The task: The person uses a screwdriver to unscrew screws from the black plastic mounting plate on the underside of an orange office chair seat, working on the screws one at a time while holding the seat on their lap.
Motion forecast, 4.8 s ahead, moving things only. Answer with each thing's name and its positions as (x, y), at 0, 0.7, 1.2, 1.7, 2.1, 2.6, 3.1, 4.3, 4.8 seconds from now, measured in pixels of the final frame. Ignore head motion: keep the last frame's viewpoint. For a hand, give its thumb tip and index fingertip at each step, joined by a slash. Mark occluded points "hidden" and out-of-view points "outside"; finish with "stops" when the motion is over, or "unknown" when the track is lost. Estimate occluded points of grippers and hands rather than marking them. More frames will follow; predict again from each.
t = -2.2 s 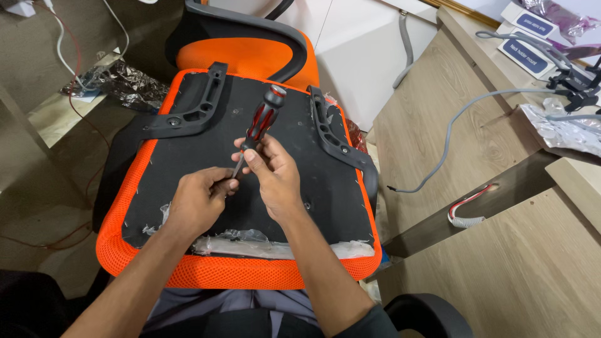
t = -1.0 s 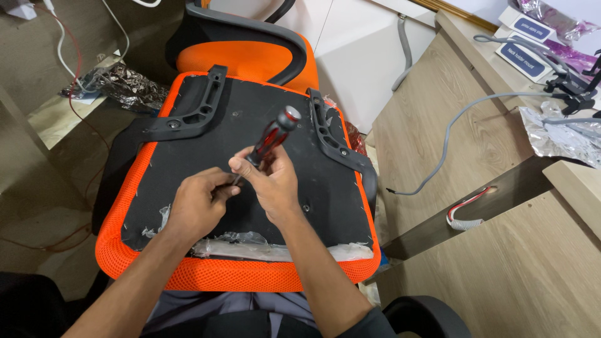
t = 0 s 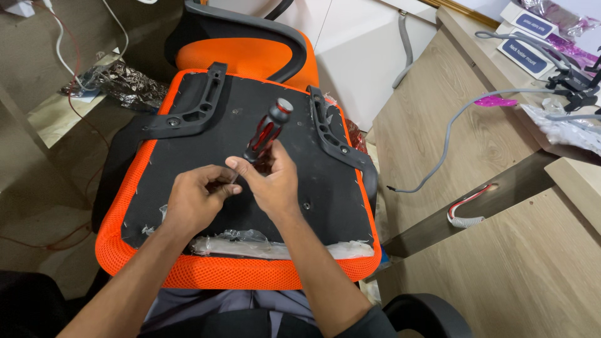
right hand: (231, 160)/(249, 149) (244, 154)/(250, 131) (243, 157)/(256, 127) (246, 155)/(246, 130) (249, 154)/(249, 134) (246, 156)/(250, 133) (245, 155)/(250, 137) (234, 162)/(240, 149) (242, 156)/(244, 140)

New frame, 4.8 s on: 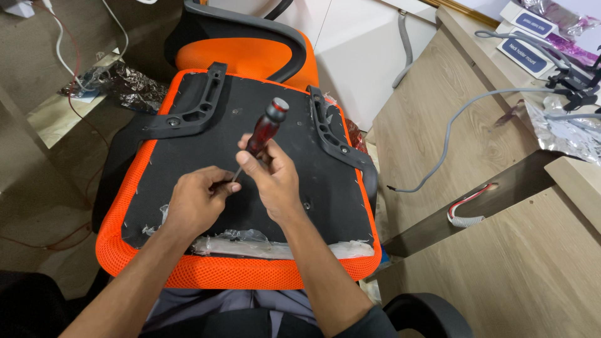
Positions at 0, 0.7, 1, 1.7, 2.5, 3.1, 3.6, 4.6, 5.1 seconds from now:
red and black screwdriver: (258, 140) (261, 138) (264, 143) (257, 138) (252, 135) (260, 144) (265, 148) (267, 150) (262, 147)
right hand: (242, 156)/(244, 140) (252, 156)/(253, 129) (244, 158)/(254, 131) (239, 156)/(253, 132) (246, 157)/(251, 133) (236, 161)/(247, 139) (232, 165)/(245, 148) (237, 158)/(251, 147) (238, 162)/(251, 145)

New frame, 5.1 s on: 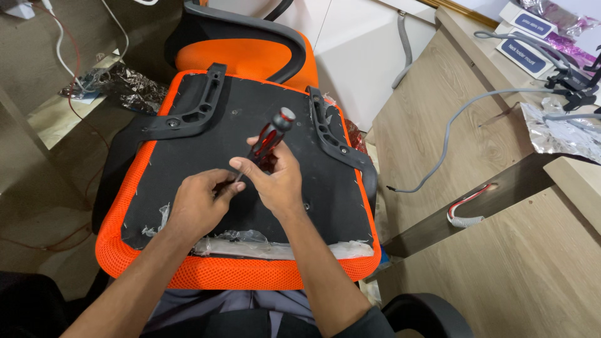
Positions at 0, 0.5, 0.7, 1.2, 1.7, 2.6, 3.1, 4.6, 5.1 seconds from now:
red and black screwdriver: (262, 147) (261, 148) (255, 140) (263, 143) (260, 138) (258, 145) (240, 147) (249, 143) (246, 143)
left hand: (239, 188)/(232, 183) (239, 190)/(232, 186) (237, 181)/(241, 181) (238, 181)/(242, 174) (238, 186)/(239, 179) (235, 191)/(234, 184) (236, 188)/(231, 183) (235, 187)/(233, 181) (237, 193)/(231, 187)
right hand: (237, 162)/(250, 146) (239, 160)/(246, 141) (248, 157)/(251, 136) (250, 152)/(261, 123) (252, 152)/(254, 129) (233, 165)/(246, 143) (223, 171)/(234, 155) (237, 161)/(239, 141) (232, 162)/(241, 142)

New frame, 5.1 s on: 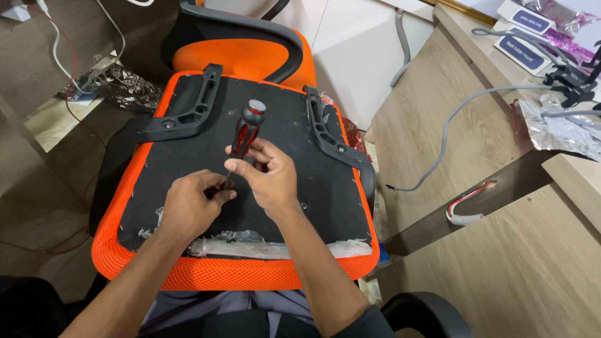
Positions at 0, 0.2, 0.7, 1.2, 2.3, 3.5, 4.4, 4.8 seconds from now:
red and black screwdriver: (241, 144) (244, 141) (259, 141) (366, 149) (374, 199) (387, 185) (355, 172) (355, 175)
left hand: (233, 194)/(228, 188) (232, 195)/(230, 187) (233, 196)/(230, 186) (283, 200)/(283, 191) (337, 212)/(341, 203) (320, 218)/(330, 208) (316, 207)/(314, 201) (315, 207)/(314, 200)
right hand: (228, 163)/(236, 142) (229, 160)/(240, 141) (241, 151)/(248, 143) (364, 146)/(364, 145) (372, 193)/(367, 196) (377, 192)/(387, 174) (342, 180)/(352, 156) (343, 185)/(352, 164)

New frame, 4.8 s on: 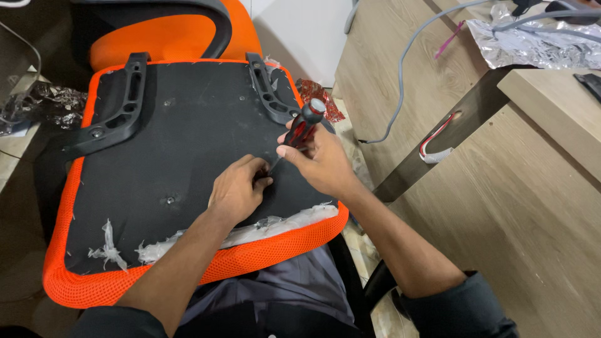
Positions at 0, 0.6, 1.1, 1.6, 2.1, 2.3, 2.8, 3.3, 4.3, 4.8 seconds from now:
right hand: (282, 151)/(289, 127) (282, 151)/(292, 132) (279, 155)/(290, 135) (281, 156)/(278, 135) (276, 157)/(282, 137) (280, 157)/(282, 130) (283, 155)/(285, 132) (290, 157)/(285, 132) (288, 150)/(291, 120) (290, 150)/(289, 114)

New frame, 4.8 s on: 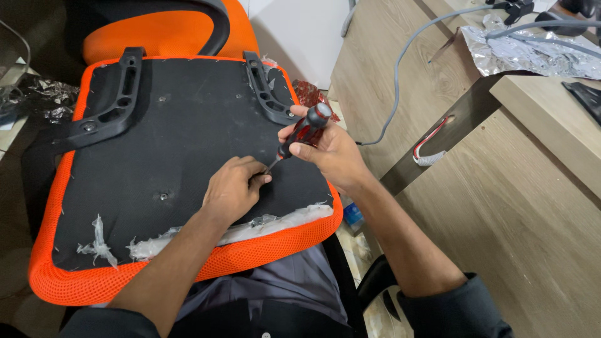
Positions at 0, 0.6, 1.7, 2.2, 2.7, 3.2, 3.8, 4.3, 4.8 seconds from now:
right hand: (291, 149)/(291, 112) (282, 157)/(281, 127) (285, 156)/(281, 127) (286, 153)/(283, 123) (290, 149)/(290, 121) (286, 150)/(289, 124) (282, 153)/(283, 127) (284, 152)/(290, 119) (283, 149)/(286, 120)

